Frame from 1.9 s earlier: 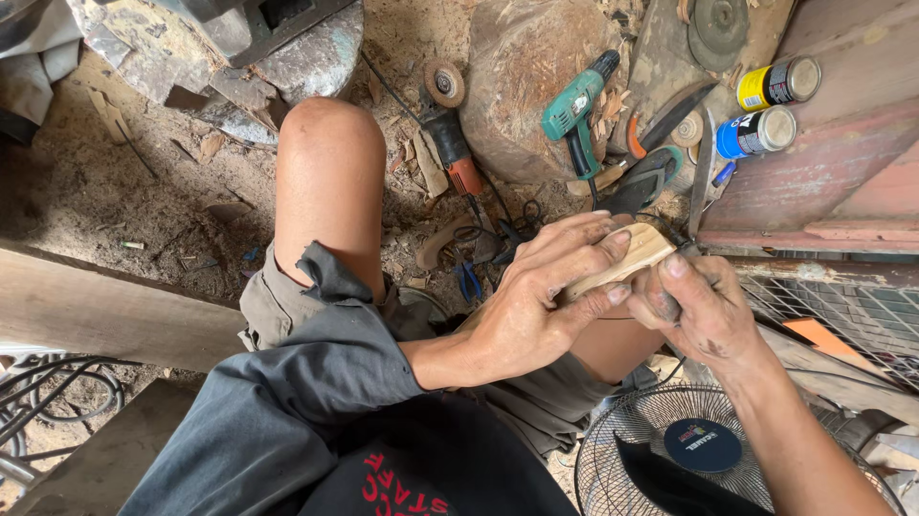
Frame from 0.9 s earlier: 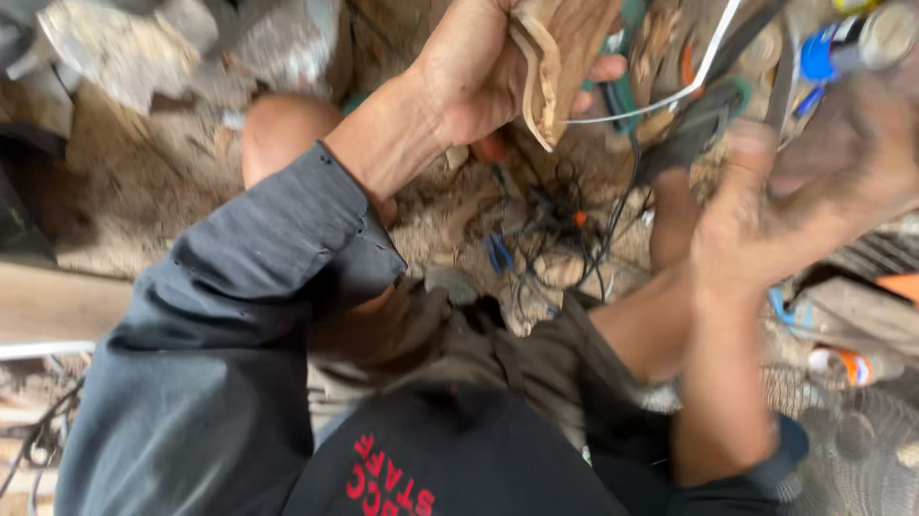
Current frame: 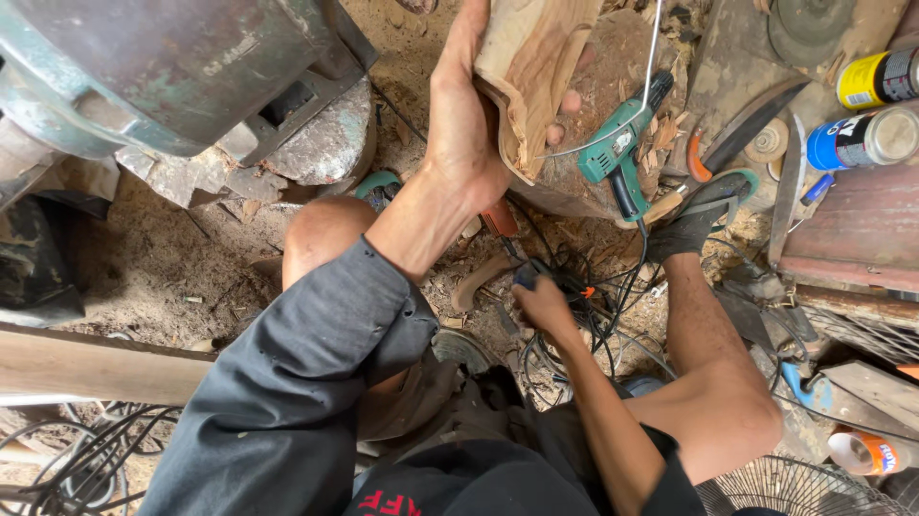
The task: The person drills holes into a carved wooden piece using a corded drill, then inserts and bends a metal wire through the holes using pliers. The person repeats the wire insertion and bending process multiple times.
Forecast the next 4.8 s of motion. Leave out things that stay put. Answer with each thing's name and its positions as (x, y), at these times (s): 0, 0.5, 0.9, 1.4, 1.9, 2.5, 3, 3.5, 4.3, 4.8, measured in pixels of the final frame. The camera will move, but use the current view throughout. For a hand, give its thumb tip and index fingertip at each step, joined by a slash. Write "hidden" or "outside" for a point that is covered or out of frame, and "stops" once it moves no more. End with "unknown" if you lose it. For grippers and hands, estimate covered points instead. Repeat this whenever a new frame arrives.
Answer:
carved wooden piece: (534, 60) (548, 111) (566, 97) (579, 105) (605, 120) (597, 139) (603, 124) (609, 98) (642, 146) (684, 123)
blue-handled cutting pliers: (523, 272) (573, 289) (587, 264) (560, 302) (554, 296) (534, 297) (573, 292) (531, 284) (495, 299) (495, 299)
silver metal wire: (645, 97) (669, 127) (669, 152) (652, 175) (672, 211) (658, 217) (670, 149) (478, 294) (649, 256) (577, 250)
left hand: (473, 5)/(572, 15) (504, 46)/(590, 60) (511, 53)/(593, 73) (513, 55)/(619, 65) (534, 70)/(641, 87) (559, 97)/(626, 97) (606, 234)/(614, 200) (603, 205)/(602, 201) (561, 198)/(615, 119) (547, 151)/(608, 107)
right hand: (513, 290)/(519, 296) (571, 301)/(566, 304) (562, 283)/(582, 266) (598, 340)/(568, 351) (590, 325)/(561, 348) (563, 325)/(522, 333) (599, 290)/(555, 298) (521, 280)/(540, 276) (714, 283)/(681, 284) (603, 279)/(608, 277)

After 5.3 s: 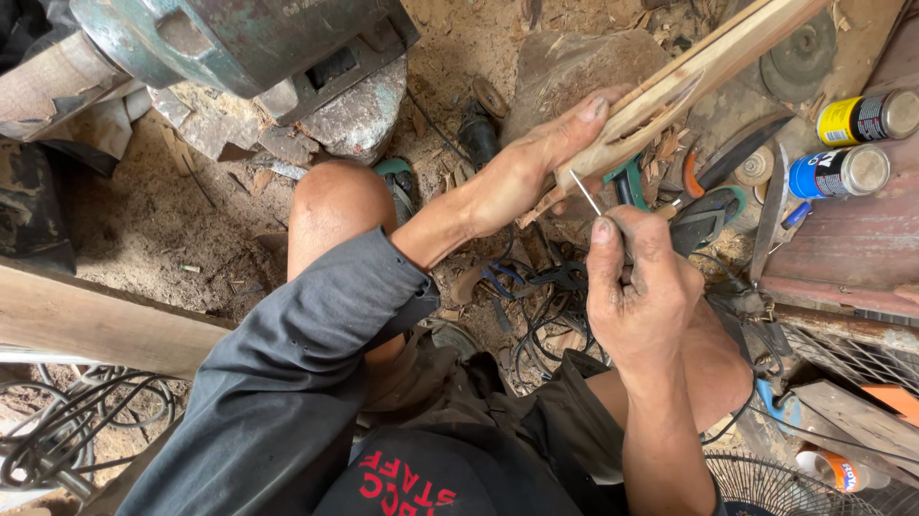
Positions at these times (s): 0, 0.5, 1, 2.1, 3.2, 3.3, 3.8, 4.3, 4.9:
carved wooden piece: (686, 83) (708, 89) (676, 123) (662, 108) (639, 117) (646, 115) (648, 119) (647, 123) (646, 128)
silver metal wire: (590, 198) (584, 213) (591, 226) (554, 348) (561, 251) (559, 254) (716, 173) (723, 182) hidden
left hand: (587, 113)/(627, 92) (604, 155)/(624, 116) (583, 119)/(625, 134) (605, 141)/(615, 125) (592, 144)/(594, 152) (593, 142)/(582, 137) (603, 148)/(603, 151) (598, 151)/(610, 175) (598, 155)/(609, 174)
right hand: (600, 221)/(608, 218) (591, 232)/(591, 230) (592, 232)/(595, 229) (575, 244)/(584, 296) (561, 264)/(590, 280) (564, 270)/(580, 285) (570, 262)/(592, 276) (574, 263)/(594, 269) (568, 259)/(588, 268)

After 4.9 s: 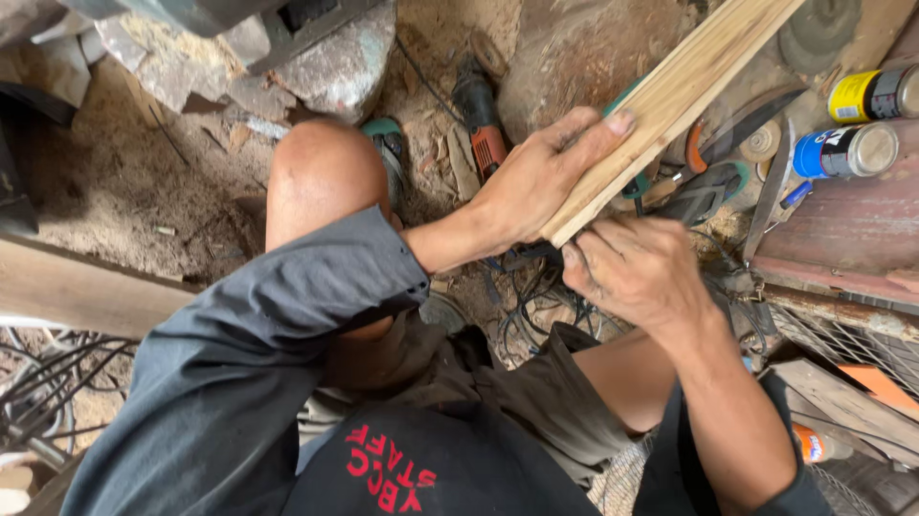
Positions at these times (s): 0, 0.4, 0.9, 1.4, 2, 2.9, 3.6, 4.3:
carved wooden piece: (672, 100) (687, 98) (691, 103) (654, 88) (666, 89) (683, 100) (667, 105) (637, 94)
left hand: (618, 129)/(623, 149) (621, 130)/(620, 125) (617, 127)/(635, 122) (605, 105)/(578, 66) (635, 128)/(593, 63) (649, 115)/(629, 108) (632, 119)/(624, 152) (619, 80)/(622, 101)
right hand: (575, 243)/(595, 252) (565, 254)/(567, 292) (575, 254)/(558, 285) (582, 238)/(570, 205) (583, 216)/(581, 195) (583, 263)/(572, 252) (568, 260)/(572, 265) (612, 277)/(588, 274)

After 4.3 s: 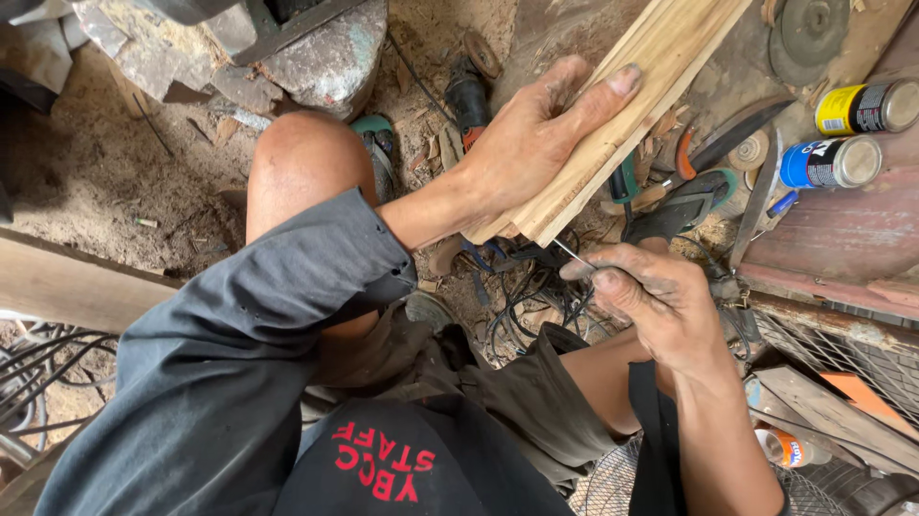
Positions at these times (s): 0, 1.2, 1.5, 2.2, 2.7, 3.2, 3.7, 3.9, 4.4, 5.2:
carved wooden piece: (639, 97) (641, 89) (617, 121) (673, 89) (646, 98) (613, 97) (669, 90) (629, 105) (603, 94) (583, 66)
blue-handled cutting pliers: (481, 252) (481, 252) (481, 252) (481, 252) (481, 252) (481, 252) (481, 252) (481, 252) (481, 252) (490, 288)
silver metal wire: (572, 254) (561, 256) (561, 242) hidden hidden hidden hidden (567, 252) (601, 227) (642, 163)
left hand: (622, 83)/(622, 104) (609, 101)/(608, 100) (609, 109)/(604, 159) (622, 127)/(638, 80) (614, 98)/(591, 107) (624, 85)/(569, 72) (639, 128)/(619, 74) (628, 115)/(593, 126) (624, 79)/(557, 68) (605, 21)/(593, 66)
right hand: (606, 282)/(582, 278) (573, 262)/(555, 263) (572, 252)/(571, 237) (571, 259)/(561, 285) (569, 248)/(554, 253) (586, 237)/(581, 239) (579, 261)/(589, 290) (572, 251)/(580, 264) (684, 234)/(650, 235) (462, 264)/(482, 227)

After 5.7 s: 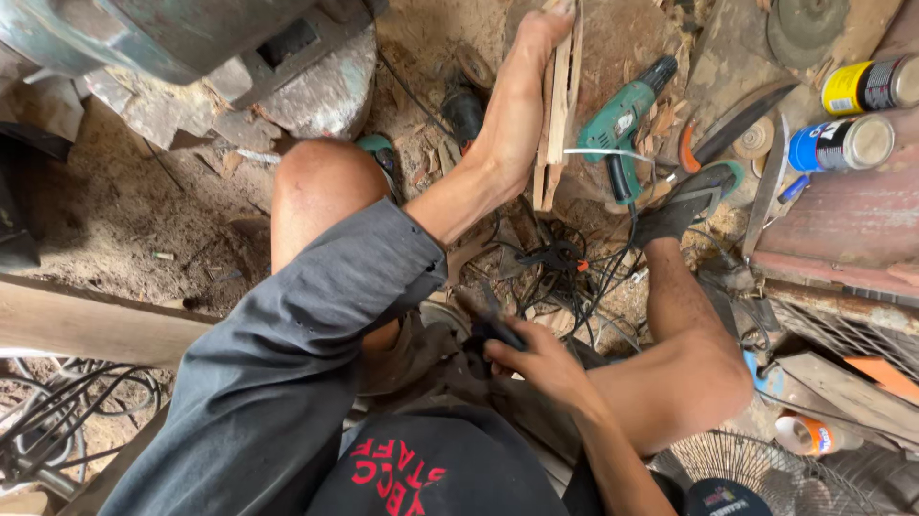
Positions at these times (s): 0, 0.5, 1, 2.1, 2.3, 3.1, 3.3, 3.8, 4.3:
carved wooden piece: (559, 93) (572, 98) (601, 88) (603, 102) (602, 102) (592, 108) (584, 108) (560, 131) (545, 127)
blue-handled cutting pliers: (492, 327) (604, 280) (569, 264) (576, 260) (576, 260) (570, 273) (556, 260) (522, 217) (573, 120)
silver metal wire: (625, 153) (631, 181) (657, 218) (643, 223) (642, 225) hidden hidden hidden hidden
left hand: (549, 28)/(575, 43) (573, 52)/(592, 21) (582, 48)/(634, 7) (592, 52)/(643, 26) (592, 52)/(647, 30) (592, 51)/(626, 30) (596, 60)/(614, 47) (556, 70)/(557, 100) (551, 67)/(548, 89)
right hand: (489, 348)/(491, 346) (593, 320)/(572, 314) (600, 295)/(567, 317) (603, 287)/(573, 313) (604, 289)/(568, 316) (599, 289)/(557, 317) (577, 271)/(550, 297) (504, 226)/(513, 238) (548, 166)/(560, 161)

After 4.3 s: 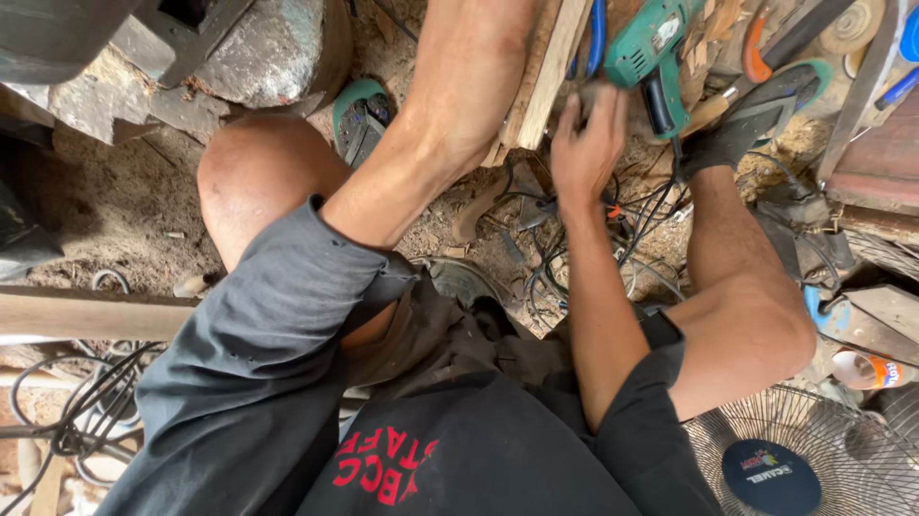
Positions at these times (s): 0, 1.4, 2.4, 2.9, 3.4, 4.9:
carved wooden piece: (546, 69) (467, 66) (590, 320) stops
silver metal wire: hidden (512, 165) (751, 241) (735, 320) (690, 288) (648, 213)
left hand: outside/(542, 16) (500, 63)/(463, 23) (546, 267)/(628, 226) (686, 285)/(732, 295) (597, 263)/(645, 273) (666, 185)/(673, 201)
right hand: (571, 98)/(586, 91) (539, 199)/(539, 189) (789, 305)/(722, 282) (785, 412)/(733, 403) (801, 412)/(735, 371) (633, 292)/(603, 280)

